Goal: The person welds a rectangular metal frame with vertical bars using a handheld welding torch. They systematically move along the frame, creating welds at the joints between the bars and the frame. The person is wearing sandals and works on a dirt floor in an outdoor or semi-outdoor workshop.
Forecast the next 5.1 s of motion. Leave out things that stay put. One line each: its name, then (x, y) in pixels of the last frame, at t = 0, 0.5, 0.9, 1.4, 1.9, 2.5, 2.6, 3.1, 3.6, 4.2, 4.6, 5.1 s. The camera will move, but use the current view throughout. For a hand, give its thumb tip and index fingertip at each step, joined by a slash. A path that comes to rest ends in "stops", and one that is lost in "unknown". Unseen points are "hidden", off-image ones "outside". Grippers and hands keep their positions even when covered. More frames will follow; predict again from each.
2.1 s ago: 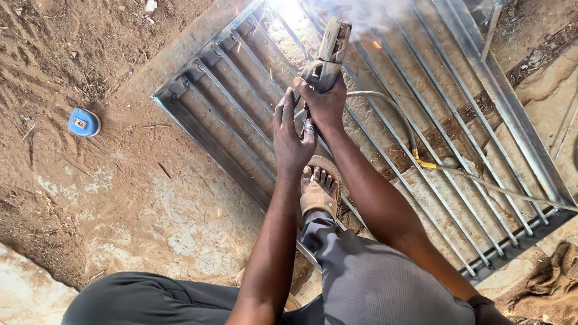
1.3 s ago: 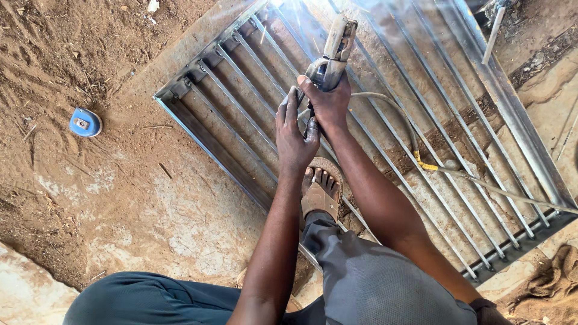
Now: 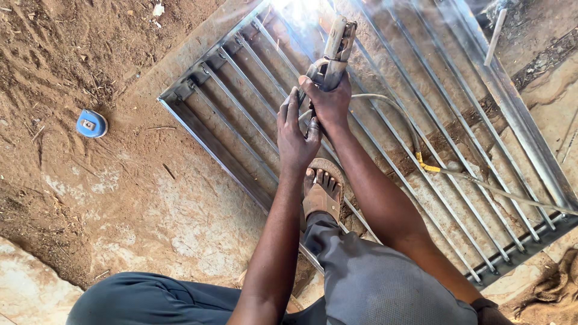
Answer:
welding electrode holder: (332, 64) (331, 63) (331, 61) (331, 62) (330, 60) (333, 60) (333, 60) (321, 82) (316, 76) (315, 72) stops
left hand: (314, 121)/(292, 89) (314, 121)/(291, 88) (315, 120)/(290, 87) (314, 120)/(292, 89) (314, 117)/(290, 85) (314, 115)/(294, 83) (313, 116)/(294, 84) (306, 133)/(286, 100) (307, 130)/(283, 96) stops
right hand: (304, 79)/(321, 67) (303, 78)/(319, 67) (302, 77)/(318, 65) (302, 77)/(317, 66) (301, 73)/(314, 64) (303, 72)/(320, 58) (305, 74)/(320, 61) (296, 96)/(312, 82) (292, 91)/(305, 79) (290, 89)/(305, 76) stops

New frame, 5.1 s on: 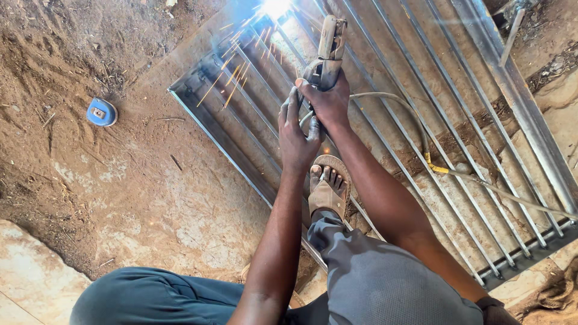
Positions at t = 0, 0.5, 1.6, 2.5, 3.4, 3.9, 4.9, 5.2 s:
welding electrode holder: (327, 66) (328, 66) (327, 62) (325, 59) (327, 60) (318, 74) (315, 70) (314, 69)
right hand: (299, 81)/(315, 68) (301, 81)/(316, 68) (300, 77)/(314, 65) (299, 74)/(313, 62) (301, 75)/(317, 62) (294, 92)/(309, 78) (290, 87)/(305, 75) (289, 87)/(304, 74)

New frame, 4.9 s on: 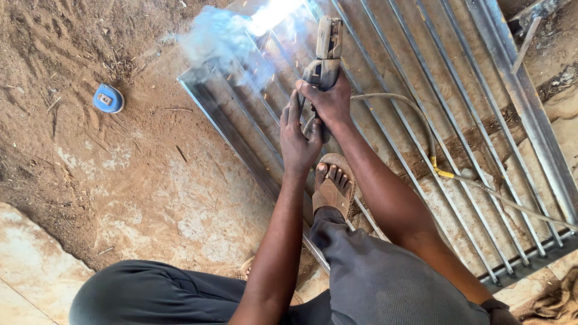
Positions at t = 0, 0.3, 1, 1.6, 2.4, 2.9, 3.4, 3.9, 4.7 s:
welding electrode holder: (326, 66) (325, 65) (325, 63) (326, 63) (324, 61) (325, 60) (325, 60) (324, 61) (310, 74)
left hand: (317, 122)/(293, 90) (316, 122)/(293, 91) (316, 120)/(292, 90) (317, 120)/(292, 89) (317, 117)/(292, 88) (317, 117)/(291, 87) (317, 117)/(292, 88) (317, 118)/(293, 88) (308, 128)/(282, 101)
right hand: (300, 83)/(315, 71) (299, 83)/(315, 70) (300, 81)/(316, 67) (300, 81)/(315, 68) (299, 78)/(314, 65) (300, 77)/(314, 66) (299, 78)/(314, 66) (300, 79)/(315, 67) (287, 95)/(299, 80)

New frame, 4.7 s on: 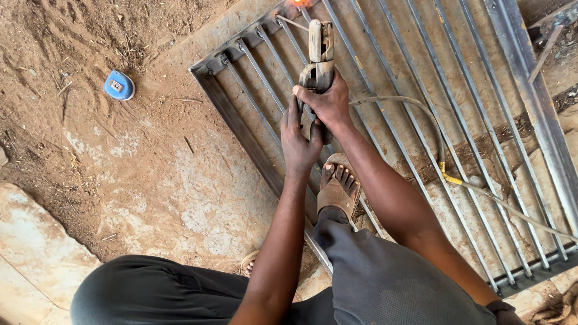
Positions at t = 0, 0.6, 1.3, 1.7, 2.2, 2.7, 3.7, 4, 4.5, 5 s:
welding electrode holder: (321, 68) (321, 65) (318, 63) (318, 62) (319, 60) (319, 59) (318, 58) (317, 59) (318, 59) (306, 73)
left hand: (316, 123)/(291, 95) (316, 121)/(290, 92) (315, 116)/(289, 89) (315, 116)/(290, 89) (316, 115)/(290, 89) (315, 114)/(289, 88) (315, 112)/(288, 86) (316, 114)/(289, 86) (314, 114)/(290, 85) (308, 127)/(280, 99)
right hand: (297, 89)/(310, 74) (296, 85)/(310, 70) (295, 82)/(308, 70) (295, 82)/(310, 70) (295, 80)/(309, 67) (296, 78)/(309, 66) (295, 78)/(309, 65) (295, 80)/(309, 63) (295, 78)/(308, 65) (284, 94)/(297, 78)

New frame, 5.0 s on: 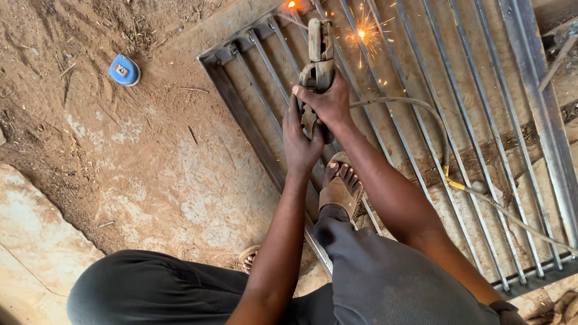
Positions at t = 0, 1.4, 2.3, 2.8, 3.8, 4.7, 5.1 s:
welding electrode holder: (320, 67) (311, 59) (309, 59) (309, 57) (308, 58) (288, 78) (284, 73)
left hand: (317, 122)/(291, 92) (314, 117)/(285, 90) (311, 114)/(285, 88) (312, 114)/(283, 90) (311, 113)/(284, 87) (298, 126)/(269, 107) (297, 123)/(265, 103)
right hand: (295, 87)/(309, 71) (290, 83)/(304, 66) (289, 81)/(304, 64) (289, 81)/(304, 65) (288, 80)/(304, 65) (270, 101)/(283, 84) (268, 96)/(282, 78)

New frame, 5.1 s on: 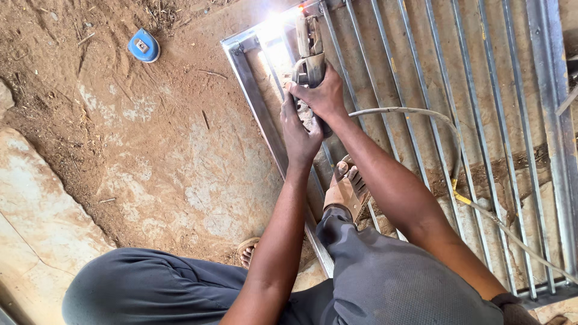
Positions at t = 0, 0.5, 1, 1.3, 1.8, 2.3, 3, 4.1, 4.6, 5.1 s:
welding electrode holder: (311, 62) (311, 61) (311, 59) (312, 59) (313, 59) (310, 58) (310, 58) (265, 102) (267, 97) (268, 94)
left hand: (317, 117)/(287, 91) (314, 115)/(286, 90) (316, 114)/(286, 89) (315, 114)/(287, 88) (316, 112)/(287, 88) (314, 112)/(286, 87) (313, 110)/(285, 85) (298, 136)/(269, 122) (298, 136)/(273, 119) (298, 130)/(270, 114)
right hand: (291, 85)/(307, 68) (290, 84)/(305, 67) (289, 83)/(305, 68) (291, 84)/(305, 67) (293, 83)/(306, 66) (291, 81)/(305, 65) (288, 80)/(305, 65) (269, 121)/(276, 97) (268, 116)/(276, 96) (268, 112)/(278, 94)

